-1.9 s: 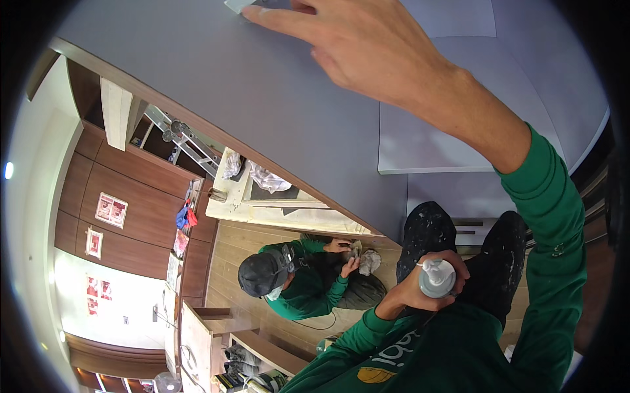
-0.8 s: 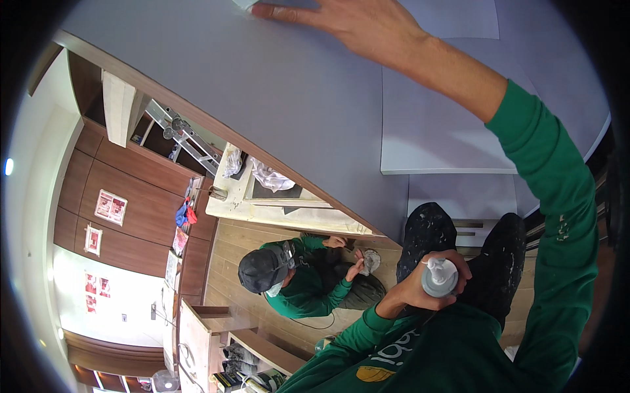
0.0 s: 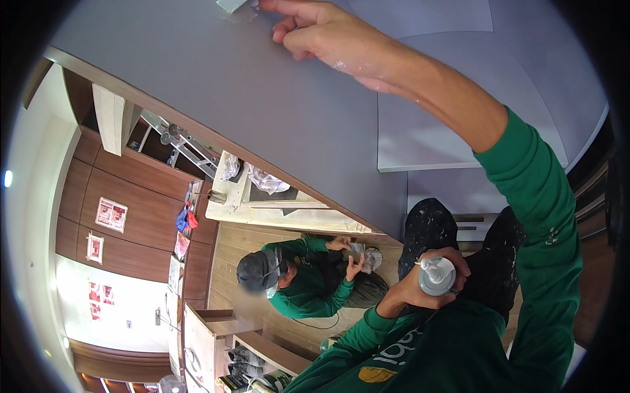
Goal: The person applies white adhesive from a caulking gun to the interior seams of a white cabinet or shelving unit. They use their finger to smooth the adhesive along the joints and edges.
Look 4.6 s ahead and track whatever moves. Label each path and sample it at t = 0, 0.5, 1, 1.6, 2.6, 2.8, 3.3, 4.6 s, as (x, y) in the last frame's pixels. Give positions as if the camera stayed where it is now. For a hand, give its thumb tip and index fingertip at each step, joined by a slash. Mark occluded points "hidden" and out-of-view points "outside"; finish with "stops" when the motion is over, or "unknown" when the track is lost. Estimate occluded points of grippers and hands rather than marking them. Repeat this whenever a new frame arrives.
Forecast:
gray caulking gun with white adhesive cartridge: (436, 278) (430, 272) (483, 237) (516, 227) (522, 223) (524, 236) (515, 291) (499, 250)
left hand: (449, 301)/(463, 272) (444, 295)/(458, 264) (467, 252)/(473, 204) (501, 204)/(520, 162) (538, 217)/(540, 177) (538, 246)/(548, 208) (517, 312)/(535, 289) (511, 265)/(521, 242)
right hand: (277, 45)/(254, 13) (441, 143)/(401, 94) (517, 322)/(481, 301) (535, 307)/(507, 282) (534, 287)/(499, 284) (525, 320)/(513, 306) (585, 318)/(557, 263) (568, 273)/(553, 231)

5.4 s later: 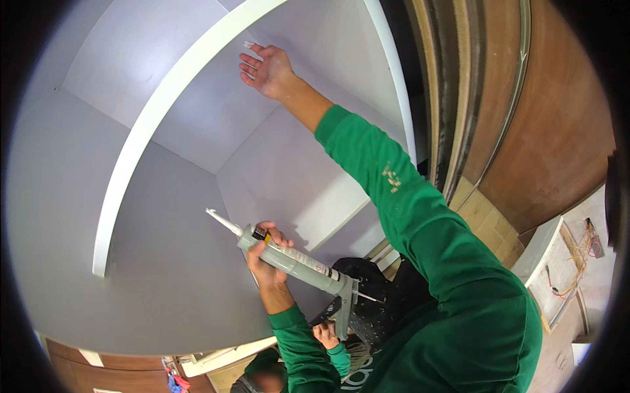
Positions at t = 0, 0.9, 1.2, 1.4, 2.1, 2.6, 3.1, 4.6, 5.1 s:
left hand: (258, 246)/(268, 227) (270, 257)/(283, 241) (270, 256)/(284, 241) (269, 256)/(284, 242) (270, 255)/(281, 239) (272, 256)/(285, 241) (273, 257)/(285, 241) (272, 256)/(284, 241) (269, 248)/(283, 235)
right hand: (255, 54)/(244, 48) (228, 40)/(229, 28) (227, 37)/(230, 24) (225, 39)/(230, 25) (241, 51)/(240, 38) (227, 36)/(229, 24) (233, 36)/(232, 28) (226, 39)/(231, 25) (230, 38)/(239, 16)

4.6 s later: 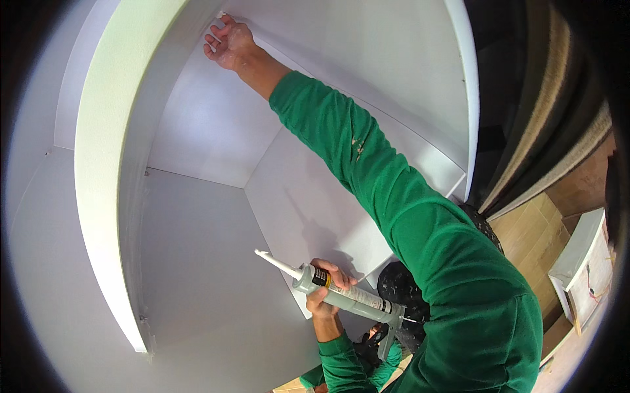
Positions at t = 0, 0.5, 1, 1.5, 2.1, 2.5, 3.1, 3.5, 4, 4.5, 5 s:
gray caulking gun with white adhesive cartridge: (346, 294) (346, 295) (347, 295) (349, 295) (347, 294) (346, 295) (350, 290) (364, 327) (401, 320) (389, 331) (381, 323)
left hand: (321, 289)/(333, 266) (316, 281)/(330, 260) (315, 282)/(328, 261) (319, 287)/(330, 265) (319, 287)/(331, 265) (319, 285)/(332, 263) (320, 271)/(328, 254) (342, 326)/(334, 294) (368, 368)/(357, 328) (320, 354)/(314, 304) (334, 344)/(323, 296)
right hand: (218, 33)/(221, 14) (218, 33)/(225, 3) (250, 51)/(245, 27) (217, 40)/(213, 22) (216, 34)/(217, 16) (212, 37)/(217, 13) (338, 96)/(288, 72) (512, 312)/(489, 315) (503, 296)/(446, 307) (493, 321)/(434, 335) (482, 320)/(430, 330)

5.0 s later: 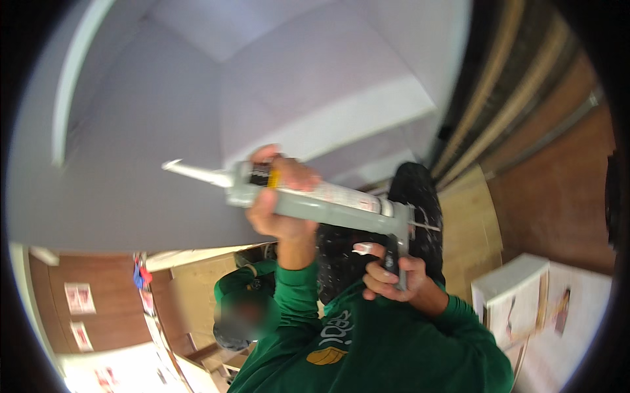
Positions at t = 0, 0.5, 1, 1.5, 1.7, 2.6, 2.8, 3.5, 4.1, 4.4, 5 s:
gray caulking gun with white adhesive cartridge: (315, 201) (344, 199) (362, 197) (367, 208) (377, 216) (391, 219) (394, 220) (369, 206) (296, 187) (289, 173) (296, 177)
left hand: (265, 194)/(274, 141) (324, 192)/(323, 150) (360, 195)/(351, 156) (388, 212)/(382, 184) (396, 219)/(388, 191) (408, 223)/(399, 199) (410, 224)/(402, 201) (386, 211)/(381, 186) (292, 153)/(295, 140) (289, 139)/(294, 129) (304, 155)/(312, 141)
right hand: (411, 256)/(355, 247) (417, 228)/(377, 239) (426, 230)/(376, 230) (467, 251)/(448, 200) (446, 252)/(408, 193) (479, 210)/(416, 201) (476, 202)/(420, 207) (486, 208)/(428, 187) (336, 45)/outside outside outside

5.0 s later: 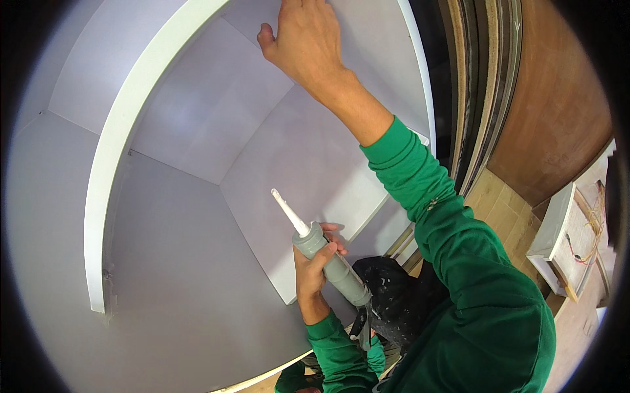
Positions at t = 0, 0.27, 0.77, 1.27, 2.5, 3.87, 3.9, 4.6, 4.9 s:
gray caulking gun with white adhesive cartridge: (335, 267) (334, 268) (334, 269) (335, 268) (333, 269) (357, 338) (349, 341) (372, 312) (382, 302)
left hand: (332, 243)/(331, 226) (334, 246)/(332, 229) (335, 250)/(334, 232) (336, 247)/(335, 229) (337, 253)/(333, 233) (317, 381)/(267, 329) (304, 387)/(255, 336) (328, 360)/(283, 299) (360, 327)/(320, 271)
right hand: (273, 22)/outside (266, 22)/outside (244, 38)/outside (259, 62)/(284, 4) (245, 42)/outside (467, 269)/(439, 279) (458, 263)/(432, 274) (465, 275)/(423, 314) (470, 273)/(428, 303)

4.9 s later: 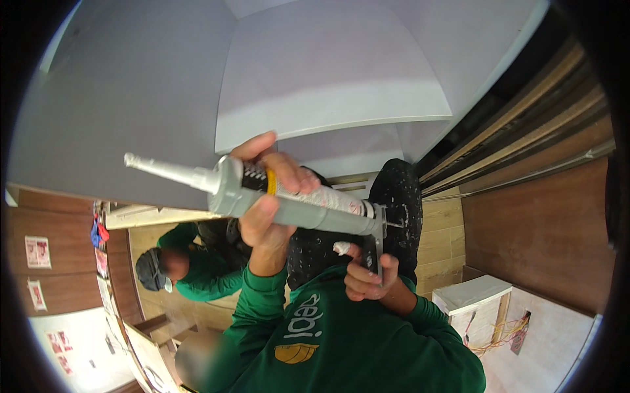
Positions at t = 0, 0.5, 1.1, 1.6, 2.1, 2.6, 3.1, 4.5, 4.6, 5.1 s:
gray caulking gun with white adhesive cartridge: (300, 204) (340, 190) (343, 194) (356, 186) (376, 237) (367, 245) (363, 242) (325, 200) (321, 199) (288, 220)
left hand: (263, 204)/(267, 123) (333, 193)/(321, 132) (351, 193)/(340, 139) (364, 184)/(358, 136) (396, 265)/(419, 213) (379, 270)/(408, 227) (379, 266)/(396, 226) (353, 213)/(343, 173) (352, 208)/(340, 167) (298, 223)/(278, 186)
right hand: (391, 252)/(337, 245) (416, 238)/(364, 248) (407, 228)/(349, 235) (398, 231)/(348, 243) (483, 190)/(490, 159) (499, 261)/(447, 225) (484, 290)/(406, 282) (405, 285)/(358, 200) (420, 272)/(374, 181) (374, 22)/outside

